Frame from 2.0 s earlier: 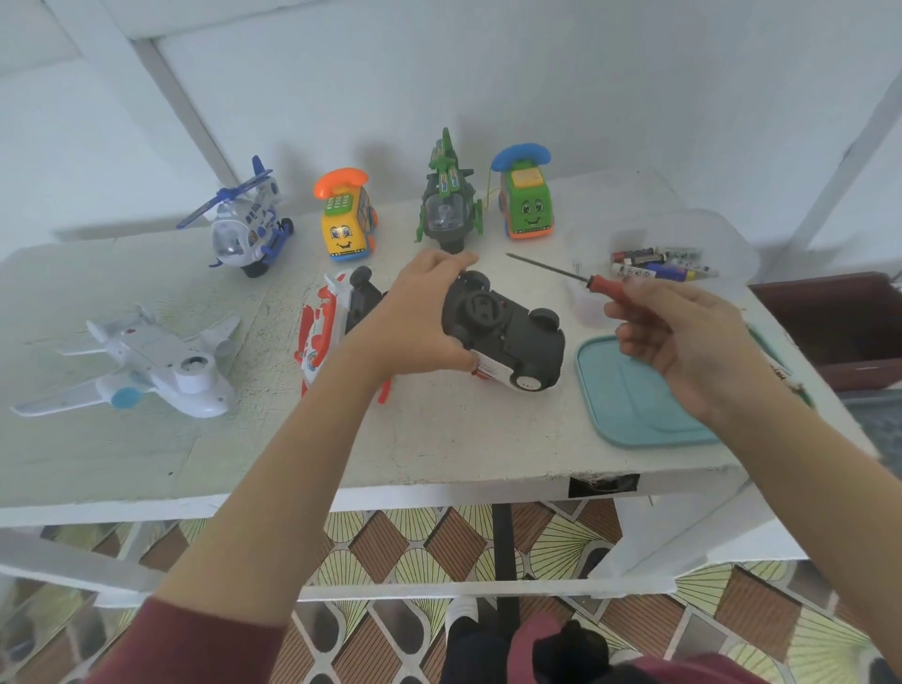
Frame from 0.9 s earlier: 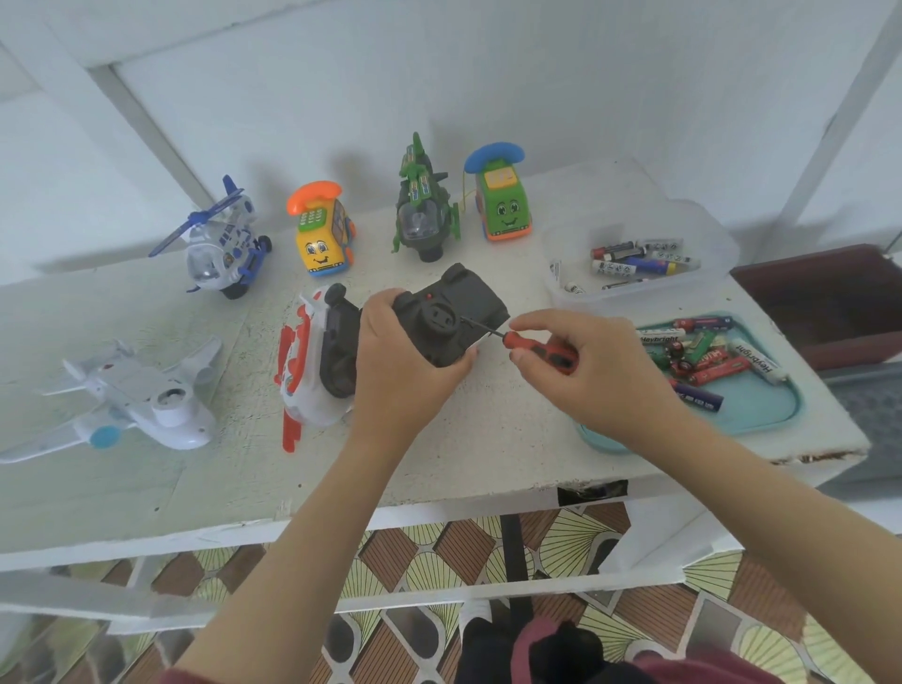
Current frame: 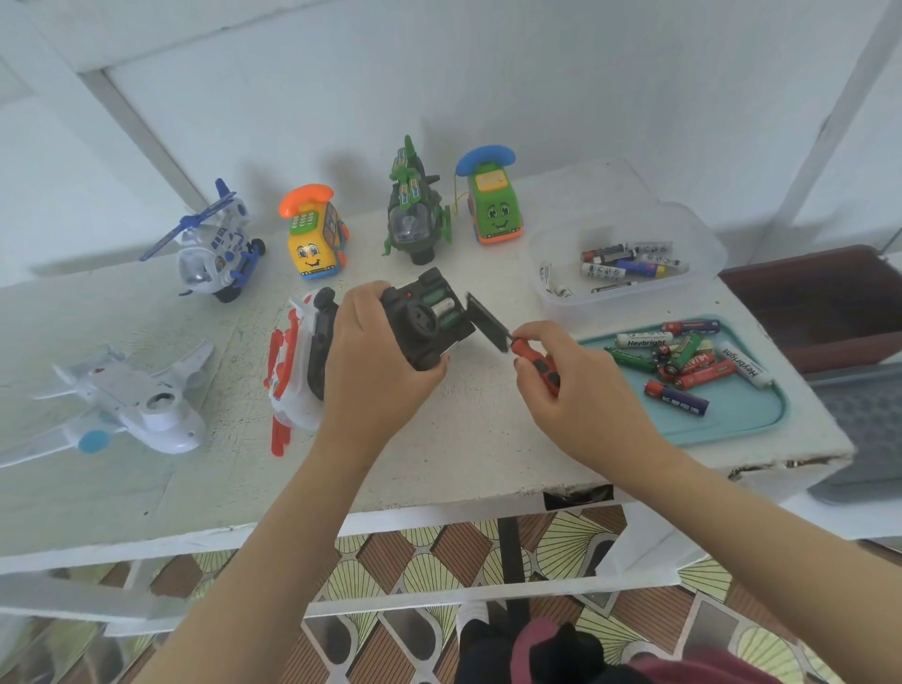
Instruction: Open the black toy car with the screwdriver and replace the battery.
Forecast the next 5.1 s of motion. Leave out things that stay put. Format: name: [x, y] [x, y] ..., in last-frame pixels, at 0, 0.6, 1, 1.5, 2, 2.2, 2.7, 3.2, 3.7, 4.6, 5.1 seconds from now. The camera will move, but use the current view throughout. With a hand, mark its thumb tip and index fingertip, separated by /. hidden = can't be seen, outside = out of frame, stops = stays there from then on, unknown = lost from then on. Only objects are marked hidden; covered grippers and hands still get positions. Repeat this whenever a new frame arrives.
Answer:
black toy car: [420, 320] [418, 311] [480, 279] [539, 236] [550, 202] [554, 198] [565, 188] [547, 216] [540, 220] [540, 219] [559, 212]
red-handled screwdriver: [519, 346] [563, 321] [596, 212] [649, 176] [641, 267] [631, 264] [610, 268] [671, 250] [666, 234] [678, 262] [647, 246]
black battery cover: [488, 322] [518, 326] stops
green battery: [450, 316] [448, 310] [528, 273] [571, 235] [581, 200] [586, 195] [595, 179] [633, 242] hidden hidden hidden
white battery: [443, 306] [441, 298] [521, 257] [564, 218] [573, 186] [577, 184] [583, 168] [566, 202] [563, 206] [568, 222] hidden
green battery: [434, 296] [433, 286] [511, 239] [558, 198] [570, 167] [574, 165] [575, 152] [563, 186] [558, 189] [562, 191] [577, 185]
left hand: [439, 352]/[388, 295] [437, 346]/[385, 282] [499, 329]/[428, 246] [538, 284]/[490, 204] [546, 246]/[504, 177] [549, 242]/[508, 177] [573, 236]/[518, 182] [536, 260]/[502, 195] [529, 265]/[496, 195] [523, 261]/[501, 192] [537, 255]/[523, 185]
right hand: [517, 359]/[510, 341] [568, 316]/[561, 348] [567, 226]/[570, 237] [621, 206]/[640, 230] [643, 274]/[619, 253] [631, 269]/[606, 251] [612, 275]/[600, 257] [673, 250]/[655, 235] [672, 235]/[640, 216] [680, 258]/[648, 248] [650, 246]/[615, 230]

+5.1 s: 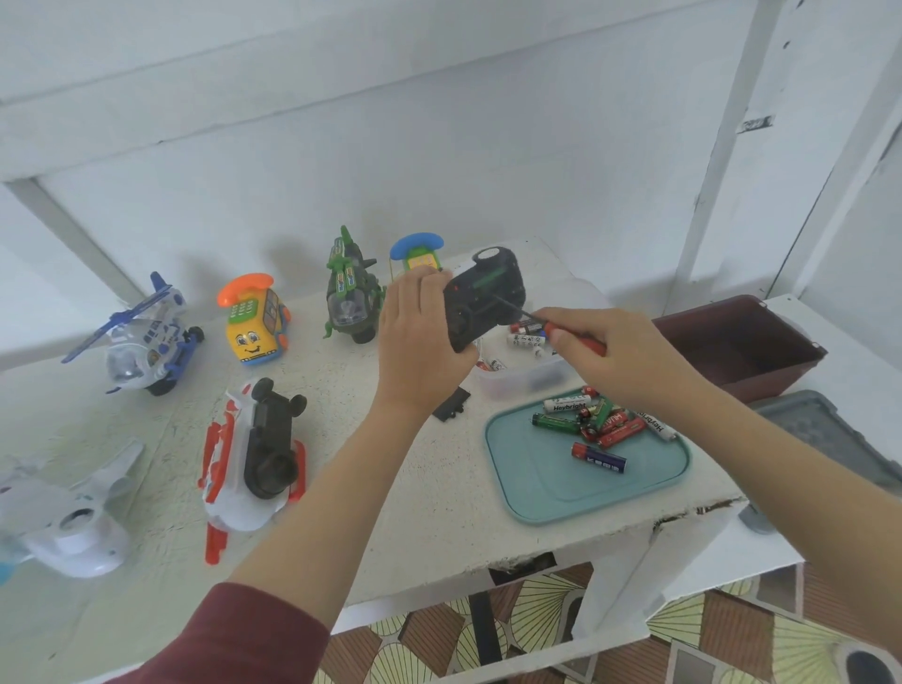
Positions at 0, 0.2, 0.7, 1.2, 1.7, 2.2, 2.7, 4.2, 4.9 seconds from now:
black toy car: [478, 298] [477, 286] [482, 285] [469, 290] [470, 297] [410, 315] [386, 414] [403, 446] [403, 449]
red-handled screwdriver: [551, 327] [545, 315] [532, 320] [542, 316] [563, 339] [504, 402] [447, 438] [428, 513] [428, 513]
green battery: [488, 278] [483, 264] [486, 264] [488, 261] [522, 354] [522, 354] [522, 354] hidden hidden
green battery: [557, 423] [557, 423] [557, 423] [557, 423] [557, 423] [557, 423] [557, 423] [420, 392] [390, 398]
left hand: [464, 335]/[443, 278] [484, 329]/[439, 276] [492, 329]/[442, 278] [481, 332]/[431, 290] [446, 339]/[440, 281] [437, 349]/[367, 330] [428, 438]/[357, 439] [447, 488]/[340, 405] [446, 490]/[344, 409]
right hand: [553, 327]/[524, 314] [549, 318]/[515, 299] [537, 321]/[507, 301] [538, 317]/[526, 293] [560, 336]/[547, 327] [509, 397]/[501, 387] [466, 457]/[463, 430] [415, 374]/[403, 361] [380, 409]/[382, 387]

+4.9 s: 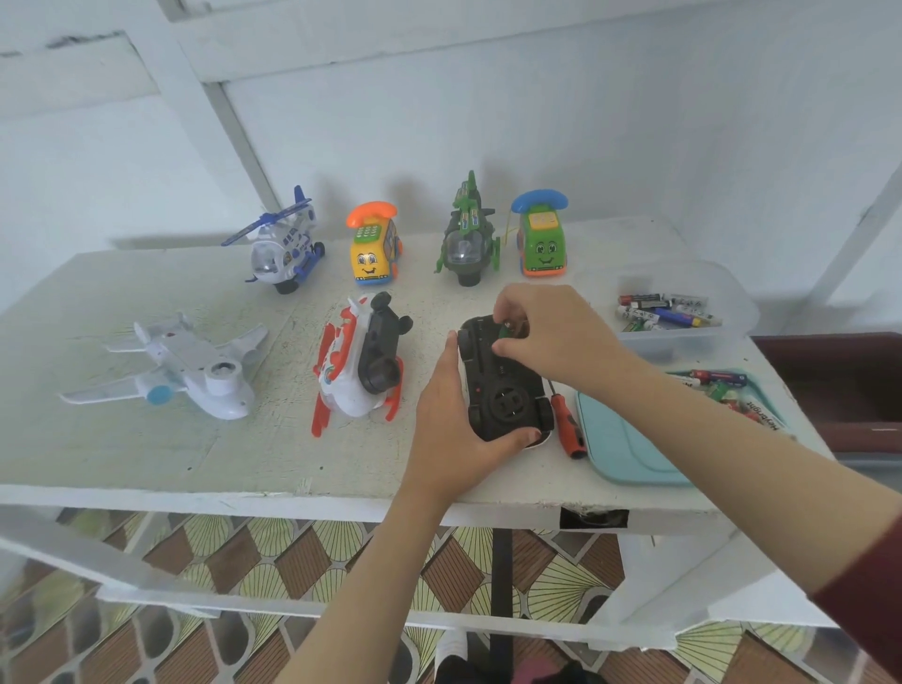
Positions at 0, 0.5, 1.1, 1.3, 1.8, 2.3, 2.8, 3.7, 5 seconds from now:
black toy car: [503, 381] [502, 380] [501, 379] [503, 378] [520, 372] [515, 380] [509, 383] stops
green battery: [505, 329] [498, 337] [496, 341] [499, 345] [526, 337] [513, 347] [501, 349] stops
white battery: [684, 381] [684, 381] [684, 381] [684, 381] [636, 367] [586, 353] [534, 338] [515, 344] [516, 350]
left hand: [538, 425]/[453, 332] [537, 426]/[453, 333] [537, 426]/[452, 330] [539, 427]/[456, 329] [536, 426]/[463, 332] [543, 443]/[468, 339] [543, 425]/[454, 333] [544, 428]/[457, 328] [532, 427]/[457, 332]
right hand: [490, 338]/[495, 319] [489, 342]/[497, 315] [494, 363]/[495, 332] [513, 359]/[503, 331] [629, 353]/[626, 358] [673, 396]/[671, 392] [542, 346]/[540, 341] [515, 367]/[522, 317] [563, 348]/[563, 345]

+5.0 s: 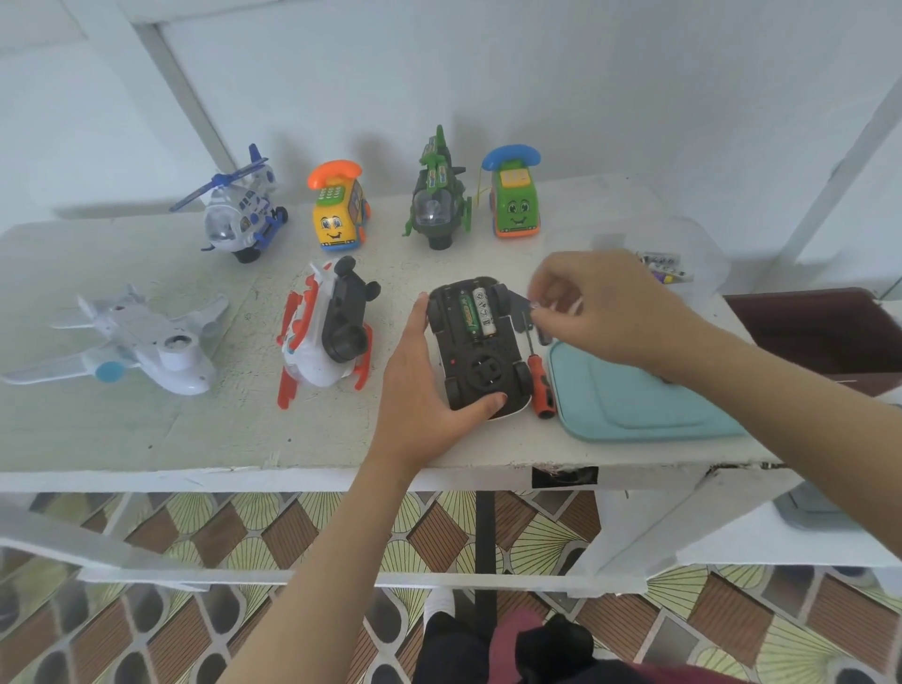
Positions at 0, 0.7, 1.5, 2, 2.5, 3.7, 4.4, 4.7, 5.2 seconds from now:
black toy car: [479, 348] [475, 351] [459, 341] [451, 337] [449, 338] stops
black battery cover: [521, 313] [521, 313] [521, 313] [501, 306] [490, 303] [505, 275] [437, 298] stops
green battery: [469, 313] [457, 311] [443, 309] [436, 306] [434, 308] [433, 304] hidden hidden hidden
white battery: [483, 310] [470, 307] [454, 303] [447, 299] [444, 302] [444, 298] hidden hidden hidden
dark blue and red battery: [543, 313] [486, 314] [429, 315] [423, 313] [421, 315] [420, 311] [418, 313] [423, 324] hidden
left hand: [502, 389]/[424, 295] [503, 387]/[424, 299] [481, 375]/[411, 296] [480, 374]/[403, 287] [474, 373]/[407, 294] [475, 371]/[410, 289] [475, 369]/[393, 288] [476, 370]/[404, 282] [475, 370]/[402, 283]
right hand: [532, 307]/[532, 304] [459, 335]/[457, 329] [490, 251]/[487, 259] [514, 300]/[521, 292] [497, 338]/[500, 347] [506, 240]/[520, 245] [465, 299]/[473, 274] stops

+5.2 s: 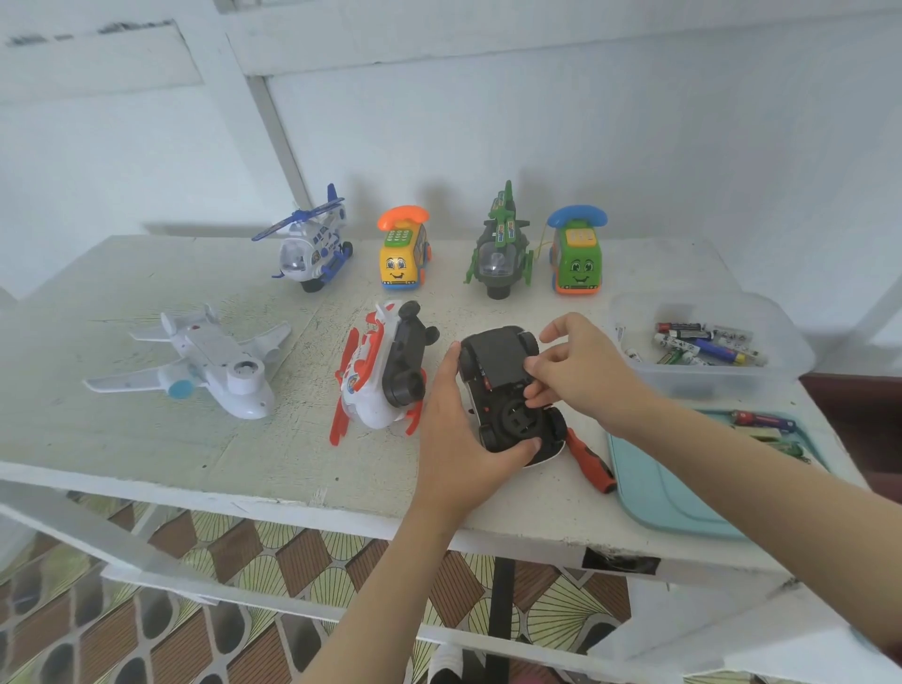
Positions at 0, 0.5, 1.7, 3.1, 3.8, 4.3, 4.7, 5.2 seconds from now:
left hand: [536, 436]/[471, 339] [533, 436]/[470, 342] [539, 438]/[503, 356] stops
right hand: [528, 359]/[539, 340] [528, 357]/[540, 343] [586, 383]/[589, 388] [524, 384]/[513, 385] [517, 381]/[509, 379] [515, 383]/[532, 340] [521, 393]/[536, 362] [565, 387]/[572, 392]

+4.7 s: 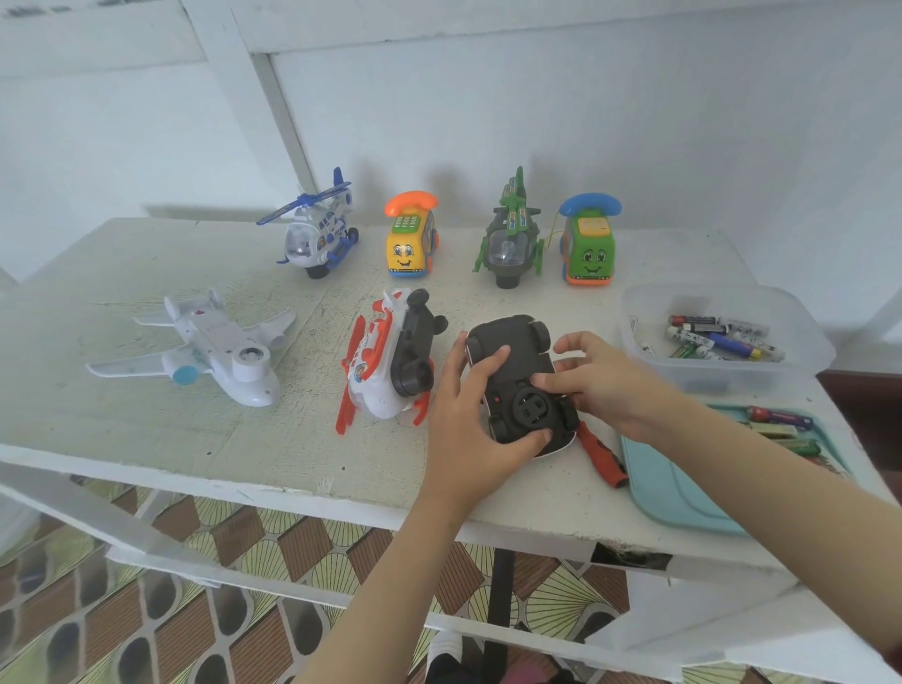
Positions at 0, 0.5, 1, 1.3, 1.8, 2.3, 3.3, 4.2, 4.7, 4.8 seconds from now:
red-handled screwdriver: [586, 437] [586, 437] [583, 393] [598, 376] [606, 351] [596, 355] [583, 344] [573, 337] [554, 340] [551, 340]
right hand: [532, 385]/[548, 354] [577, 380]/[585, 386] [590, 388]/[621, 398] [629, 362]/[614, 349] [613, 339]/[617, 312] [610, 347]/[607, 325] [580, 329]/[572, 252] [573, 293]/[557, 239] [558, 301]/[531, 235] [548, 305]/[519, 255]

